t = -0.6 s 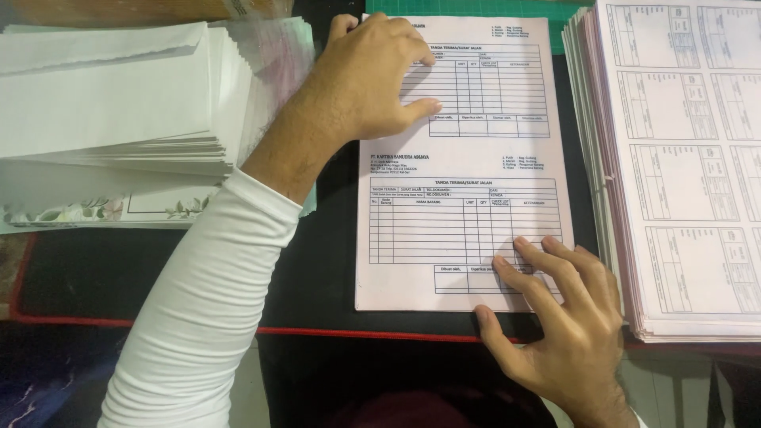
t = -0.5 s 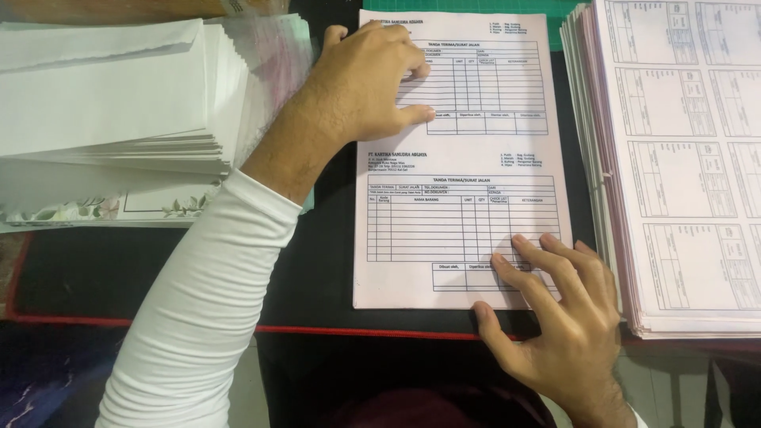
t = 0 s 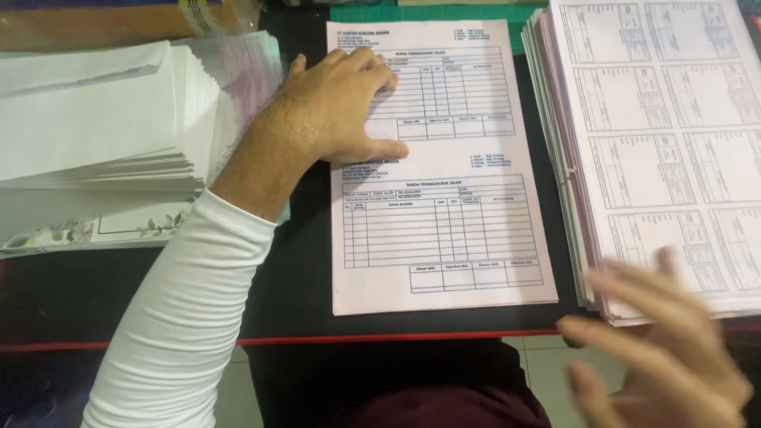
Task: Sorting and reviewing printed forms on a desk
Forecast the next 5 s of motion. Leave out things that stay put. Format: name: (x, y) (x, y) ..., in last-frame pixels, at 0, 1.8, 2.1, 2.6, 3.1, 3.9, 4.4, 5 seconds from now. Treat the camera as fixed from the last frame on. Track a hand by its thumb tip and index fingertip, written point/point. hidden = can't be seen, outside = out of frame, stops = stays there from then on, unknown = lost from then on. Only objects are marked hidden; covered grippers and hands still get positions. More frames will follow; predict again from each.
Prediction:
pink sheet printed with eight small forms: (678, 131) (628, 155) (395, 215) (234, 219) (227, 194) stops
left hand: (406, 158)/(392, 85) (412, 119)/(378, 103) (342, 90)/(321, 102) (188, 88)/(185, 69) (200, 85)/(190, 52) (206, 84)/(202, 49) (216, 86)/(210, 50) (220, 82)/(211, 53)
right hand: (566, 353)/(566, 318) (632, 286)/(637, 262) (468, 308)/(424, 316) (251, 332)/(218, 334) (222, 354)/(222, 314) (273, 320)/(280, 294) (271, 340)/(275, 299) (276, 333)/(276, 293)

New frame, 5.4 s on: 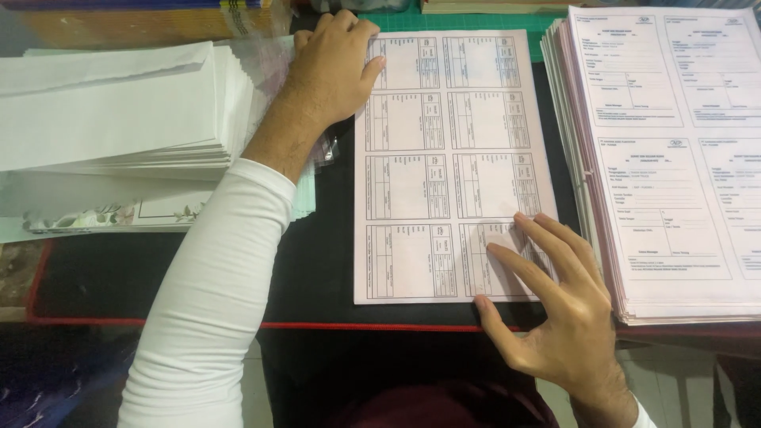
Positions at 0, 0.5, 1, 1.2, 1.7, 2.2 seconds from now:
left hand: (383, 59)/(376, 30) (385, 61)/(376, 36) (386, 63)/(376, 37) (395, 68)/(388, 32) (446, 225)/(465, 162) (435, 228)/(459, 158)
right hand: (479, 292)/(492, 251) (478, 301)/(489, 258) (479, 302)/(488, 259) (476, 304)/(488, 261) (475, 298)/(479, 270) (637, 304)/(675, 240)

